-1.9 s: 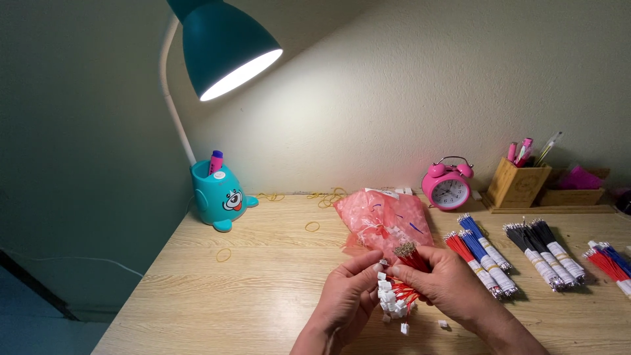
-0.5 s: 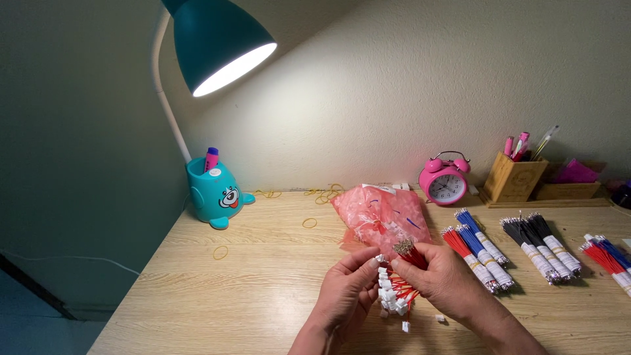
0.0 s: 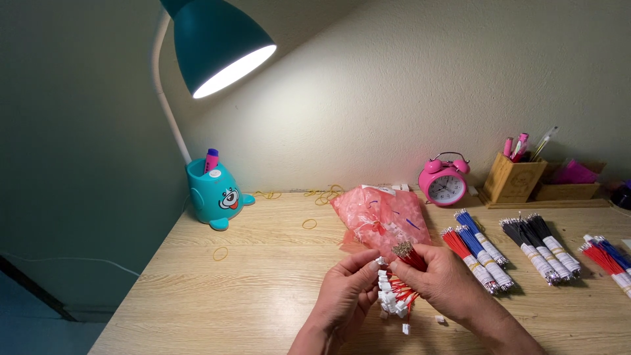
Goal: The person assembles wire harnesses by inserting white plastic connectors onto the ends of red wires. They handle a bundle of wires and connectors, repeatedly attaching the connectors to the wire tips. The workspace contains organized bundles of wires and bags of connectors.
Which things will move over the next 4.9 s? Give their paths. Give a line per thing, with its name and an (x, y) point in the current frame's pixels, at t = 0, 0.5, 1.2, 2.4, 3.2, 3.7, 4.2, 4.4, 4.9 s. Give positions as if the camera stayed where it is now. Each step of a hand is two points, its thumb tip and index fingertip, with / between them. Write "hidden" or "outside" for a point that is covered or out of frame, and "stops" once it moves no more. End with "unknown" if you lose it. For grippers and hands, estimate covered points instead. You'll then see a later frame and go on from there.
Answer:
left hand: (377, 264)/(377, 254) (376, 266)/(376, 254) (380, 269)/(380, 258) (381, 269)/(382, 257) (381, 268)/(382, 258) (383, 271)/(381, 262) stops
right hand: (390, 264)/(387, 266) (392, 266)/(390, 270) (396, 272)/(411, 282) (392, 270)/(386, 270) (391, 270)/(396, 278) (397, 271)/(403, 281) (395, 273)/(402, 279) (389, 275)/(398, 282) (390, 275)/(409, 282)

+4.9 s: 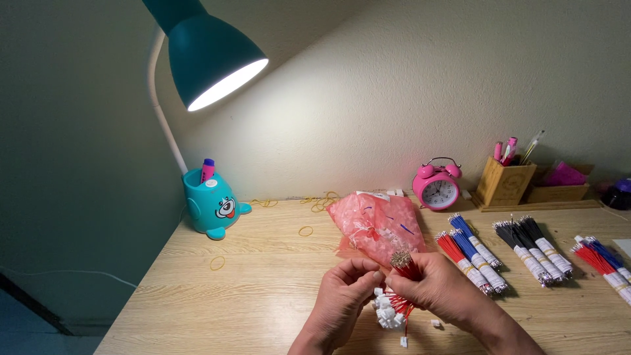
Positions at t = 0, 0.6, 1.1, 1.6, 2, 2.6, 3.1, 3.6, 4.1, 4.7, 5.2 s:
bundle of red wires with white connectors: (399, 291) (402, 288) (403, 290) (402, 293) (401, 293) (406, 278) (411, 283) (404, 295) (406, 286) (422, 283) (405, 290)
small white plastic connector: (435, 323) (435, 323) (435, 323) (435, 323) (435, 323) (435, 323) (435, 323) (435, 323) (435, 323) (402, 287) (376, 258)
left hand: (380, 275)/(376, 269) (375, 270)/(375, 262) (376, 272)/(377, 264) (382, 277)/(383, 267) (382, 276)/(383, 265) (370, 263)/(378, 255) (393, 283)/(394, 285) (390, 271)/(391, 269) (381, 264)/(382, 273) (443, 297)/(436, 275) (375, 260)/(378, 252)
right hand: (386, 280)/(404, 286) (388, 273)/(394, 283) (388, 277)/(405, 285) (392, 280)/(410, 287) (387, 275)/(404, 286) (395, 260)/(390, 256) (395, 265)/(394, 263) (388, 284)/(383, 284) (390, 270)/(390, 272) (400, 267)/(401, 274) (393, 274)/(397, 284)

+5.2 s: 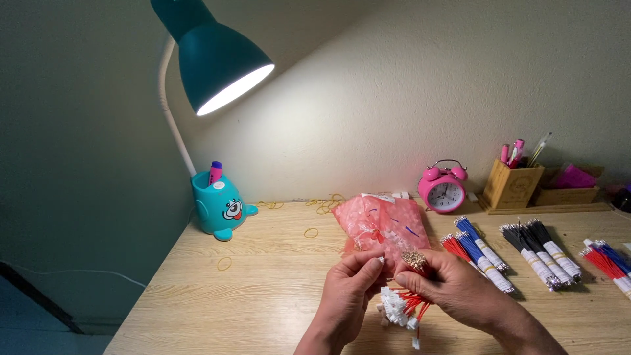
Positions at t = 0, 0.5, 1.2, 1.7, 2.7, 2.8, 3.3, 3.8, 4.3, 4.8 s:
small white plastic connector: (381, 260) (380, 265) (383, 269) (384, 270) (390, 278) (391, 278) (391, 275) (388, 274) (386, 281) hidden
left hand: (380, 262)/(383, 254) (375, 266)/(378, 260) (375, 266)/(385, 264) (377, 268)/(386, 264) (386, 275)/(391, 271) (385, 274)/(391, 271) (386, 272)/(392, 267) (383, 271)/(388, 266) (384, 267)/(389, 267) (392, 273)/(394, 276)
right hand: (397, 277)/(401, 286) (394, 271)/(404, 283) (395, 269)/(411, 285) (395, 271)/(415, 287) (400, 280)/(415, 292) (399, 280)/(418, 292) (394, 275)/(412, 290) (394, 273)/(407, 286) (393, 281)/(394, 285) (394, 292)/(399, 296)

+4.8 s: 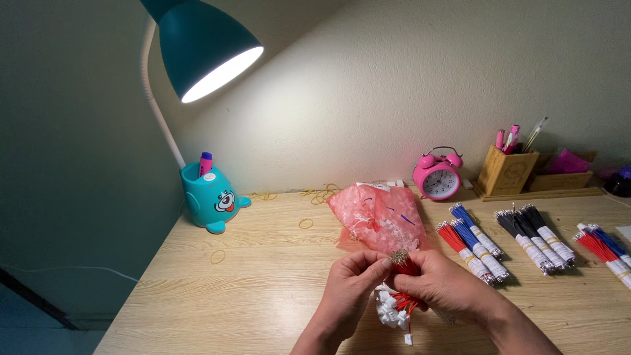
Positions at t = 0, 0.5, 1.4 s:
bundle of red wires with white connectors: (401, 290) (404, 276) (434, 297)
left hand: (388, 262)/(390, 265) (382, 256)/(384, 256) (380, 300)/(375, 284)
right hand: (390, 280)/(395, 284) (389, 259)/(389, 262) (414, 288)/(419, 287)

